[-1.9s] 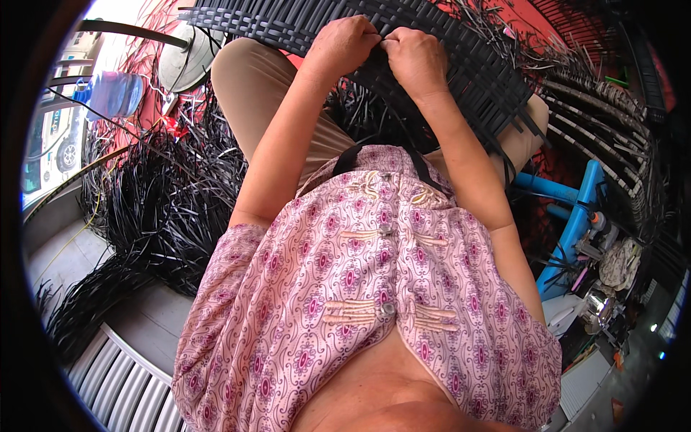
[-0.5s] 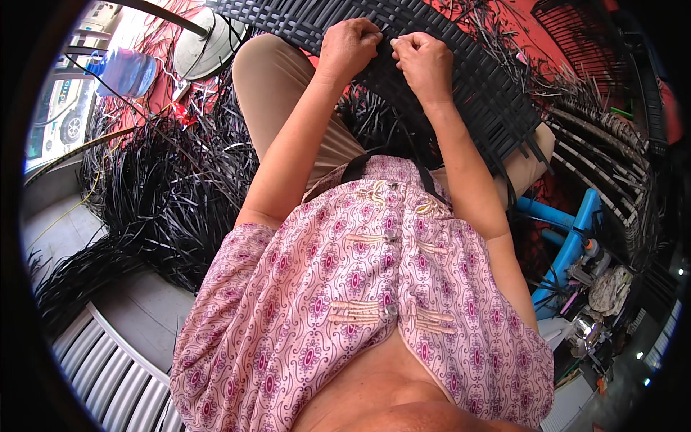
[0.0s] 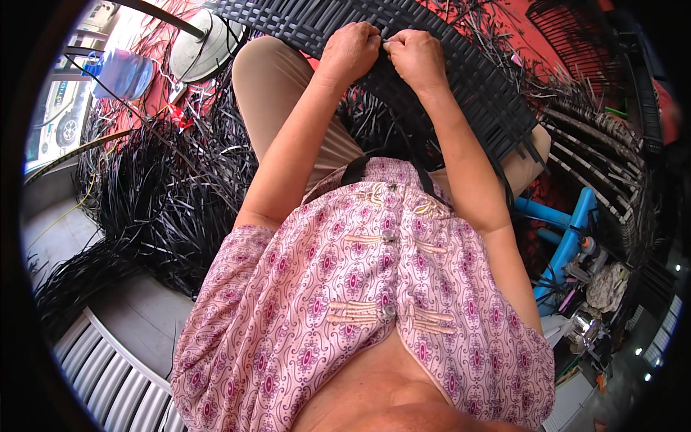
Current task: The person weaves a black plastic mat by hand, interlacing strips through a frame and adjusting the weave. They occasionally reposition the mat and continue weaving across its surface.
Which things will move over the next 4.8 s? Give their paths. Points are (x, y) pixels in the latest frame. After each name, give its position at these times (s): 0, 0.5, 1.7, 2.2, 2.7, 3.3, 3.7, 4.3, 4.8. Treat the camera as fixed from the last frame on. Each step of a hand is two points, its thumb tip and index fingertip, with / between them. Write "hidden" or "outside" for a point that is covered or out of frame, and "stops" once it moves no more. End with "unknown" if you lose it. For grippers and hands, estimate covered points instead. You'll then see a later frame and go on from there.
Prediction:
black woven mat panel: (408, 54) (406, 49) (405, 46) (405, 46) (402, 44) (390, 40) (388, 39) (389, 36) (388, 44)
black plastic weaving strip: (383, 41) (360, 34) (364, 23) (360, 27) (352, 27) (325, 8) (338, 15) outside outside
left hand: (377, 35)/(372, 28) (342, 20)/(340, 27) (351, 27)/(349, 24) (350, 25)/(349, 23) (347, 23)/(346, 26) (309, 1)/(307, 6) (325, 1)/(328, 3) outside outside
right hand: (386, 41)/(392, 44) (383, 44)/(393, 30) (367, 21)/(368, 21) (364, 28)/(369, 33) (356, 28)/(365, 30) (333, 13)/outside (341, 22)/(341, 21) (328, 48)/(328, 45) (324, 53)/(323, 50)

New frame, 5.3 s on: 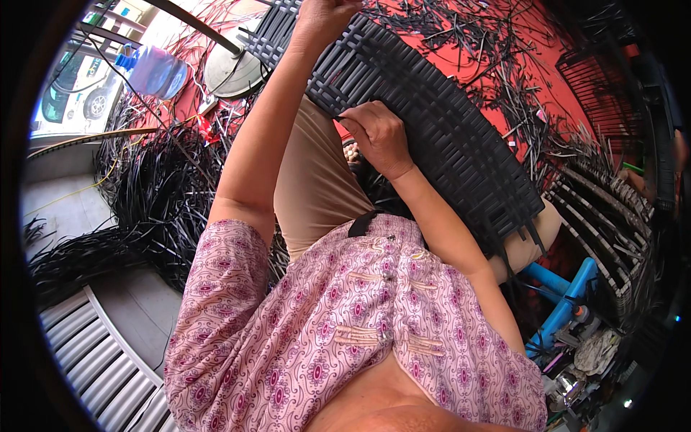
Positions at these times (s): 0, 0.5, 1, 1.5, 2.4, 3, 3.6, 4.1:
black plastic weaving strip: (354, 22) (396, 43) hidden hidden (368, 75) (364, 75) (358, 73) (350, 72)
left hand: (356, 8)/(355, 3) (389, 41)/(394, 33) (387, 42)/(381, 47) (387, 17)/(390, 17) (360, 76)/(358, 72) (356, 73)/(358, 68) (352, 71)/(353, 71) (340, 61)/(338, 56)
right hand: (345, 121)/(348, 118) (344, 121)/(347, 118) (347, 119)/(350, 115) (347, 119)/(350, 116) (372, 78)/(376, 75) (365, 78)/(372, 74) (358, 76)/(367, 71) (356, 88)/(367, 72)

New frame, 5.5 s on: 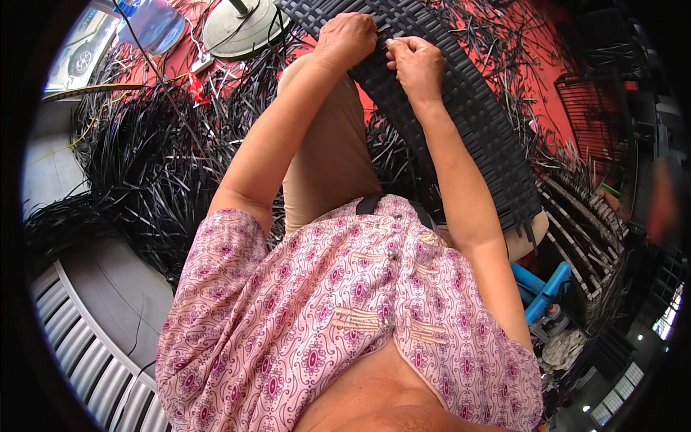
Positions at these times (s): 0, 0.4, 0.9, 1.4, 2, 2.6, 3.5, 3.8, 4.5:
black plastic weaving strip: (383, 39) (377, 39) (377, 37) (360, 31) (380, 9) (367, 16) (363, 19) (341, 14) (348, 6)
left hand: (370, 33)/(370, 30) (371, 30)/(374, 29) (372, 33)/(373, 34) (344, 16)/(340, 19) (357, 11)/(352, 12) (355, 16)/(360, 16) (361, 16)/(359, 18) (328, 5)/(327, 8) (341, 5)/outside
right hand: (390, 41)/(389, 48) (383, 42)/(383, 45) (380, 39)/(384, 40) (381, 47)/(395, 28) (386, 12)/(379, 15) (377, 16)/(374, 27) (362, 17)/(370, 22) (349, 28)/(359, 12) (353, 2)/(352, 5)

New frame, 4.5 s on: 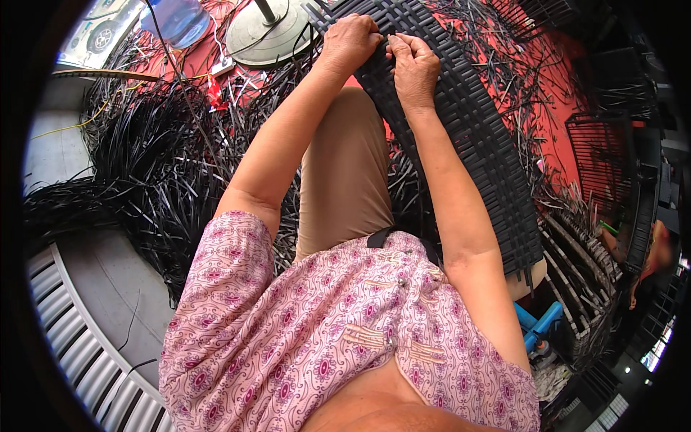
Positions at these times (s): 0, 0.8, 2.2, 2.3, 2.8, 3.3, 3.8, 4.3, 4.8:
black woven mat panel: (456, 132) (455, 130) (453, 124) (451, 123) (451, 122) (451, 118) (454, 118) (447, 115) (447, 114)
black plastic weaving strip: (385, 38) (382, 36) (374, 13) (375, 13) (373, 16) (366, 15) (365, 14) (346, 4) outside
left hand: (377, 35)/(372, 27) (378, 30)/(375, 29) (362, 15)/(359, 10) (363, 15)/(361, 12) (364, 12)/(360, 11) (361, 10)/(357, 12) (364, 10)/(363, 11) outside (349, 0)/outside
right hand: (393, 37)/(390, 38) (381, 37)/(386, 36) (379, 12)/(375, 10) (379, 12)/(375, 12) (378, 14)/(375, 13) (373, 18)/(373, 22) (363, 15)/(368, 17) (358, 5)/outside outside

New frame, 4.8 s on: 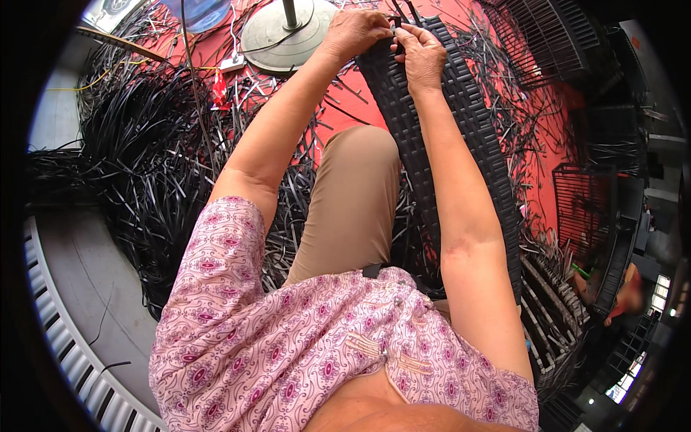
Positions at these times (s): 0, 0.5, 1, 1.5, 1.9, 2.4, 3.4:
black woven mat panel: (458, 167) (458, 165) (458, 168) (448, 190) (456, 195) (479, 183) (473, 177)
left hand: (387, 32)/(383, 25) (386, 26)/(385, 24) (390, 26)/(387, 26) (356, 10)/(359, 9) (366, 4)/(366, 5) (326, 25)/(330, 28) (347, 40)/(346, 34)
right hand: (397, 30)/(398, 27) (392, 36)/(402, 29) (383, 34)/(403, 28) (541, 245)/(550, 243) (524, 290)/(518, 284) (548, 263)/(544, 261) (525, 292)/(522, 290)

